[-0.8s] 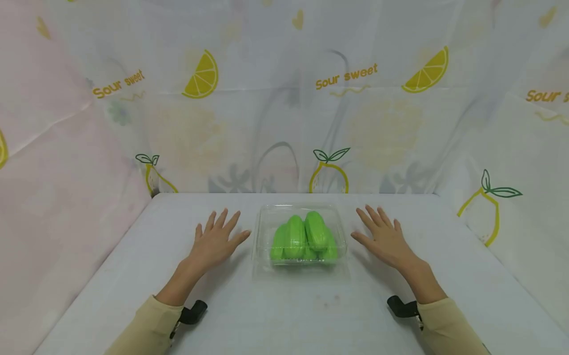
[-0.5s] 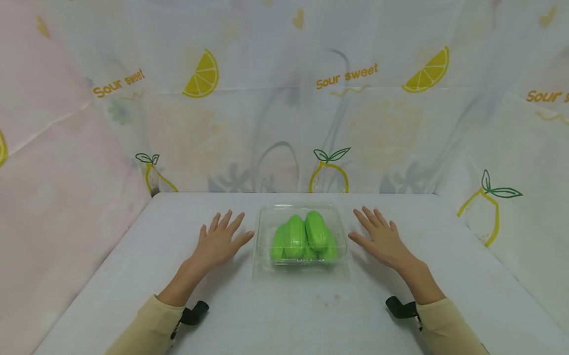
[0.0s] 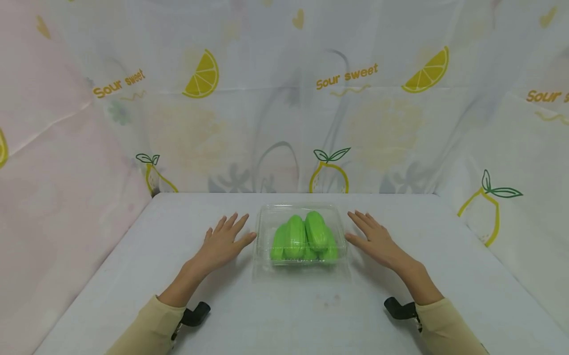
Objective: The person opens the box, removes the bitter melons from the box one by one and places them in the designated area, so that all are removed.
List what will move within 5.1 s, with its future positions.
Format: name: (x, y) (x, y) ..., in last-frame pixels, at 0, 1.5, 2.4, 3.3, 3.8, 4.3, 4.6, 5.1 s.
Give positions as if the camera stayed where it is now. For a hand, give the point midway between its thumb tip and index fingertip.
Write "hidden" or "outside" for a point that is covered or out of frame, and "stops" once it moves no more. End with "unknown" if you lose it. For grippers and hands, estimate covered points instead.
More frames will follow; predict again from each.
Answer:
left hand: (245, 224) (251, 226) (251, 229) (251, 231) (252, 238) (254, 242) stops
right hand: (344, 224) (339, 229) (338, 230) (339, 233) (339, 240) stops

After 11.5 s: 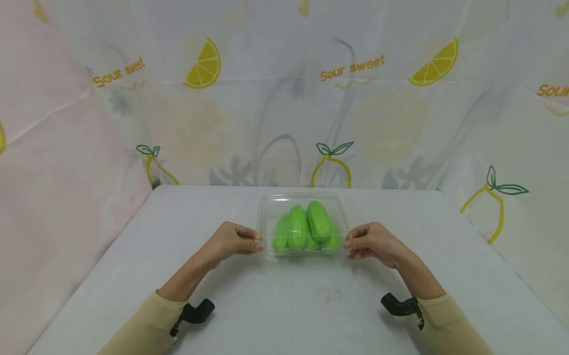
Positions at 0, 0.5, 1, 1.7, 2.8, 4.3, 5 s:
left hand: (256, 245) (256, 246) (256, 246) (256, 247) (257, 246) (250, 232) (252, 228)
right hand: (341, 248) (341, 247) (341, 247) (343, 246) (345, 233) stops

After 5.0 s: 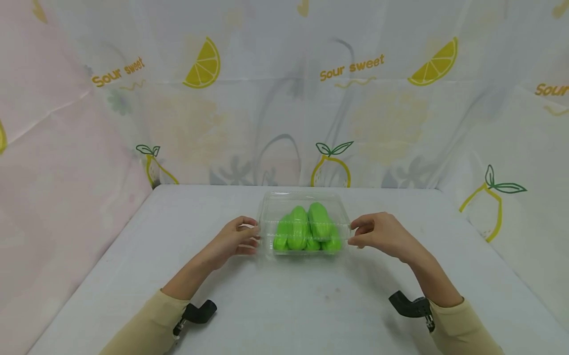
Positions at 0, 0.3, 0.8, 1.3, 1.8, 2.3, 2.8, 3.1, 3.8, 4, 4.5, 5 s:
right hand: (345, 235) (345, 234) (347, 237) (349, 230) (349, 214) (350, 208) (348, 198) (346, 195) (344, 181) (343, 183) (339, 188) (338, 190)

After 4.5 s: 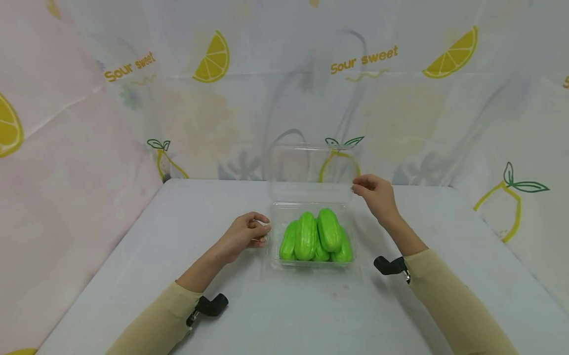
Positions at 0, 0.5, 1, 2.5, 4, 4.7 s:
right hand: (349, 184) (347, 187) (347, 192) (347, 200) (347, 203) (355, 203)

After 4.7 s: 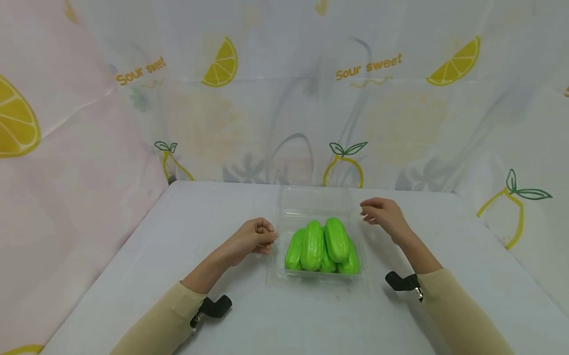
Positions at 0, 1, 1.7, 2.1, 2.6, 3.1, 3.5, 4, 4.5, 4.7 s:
green bitter melon: (336, 240) (336, 240) (336, 240) (336, 239) (336, 238) (337, 238) (336, 236) (336, 235) (340, 231) (344, 228)
right hand: (358, 206) (348, 215) (331, 230) (326, 237) (327, 239) (330, 236) (332, 234) (333, 234) (337, 231) (339, 228)

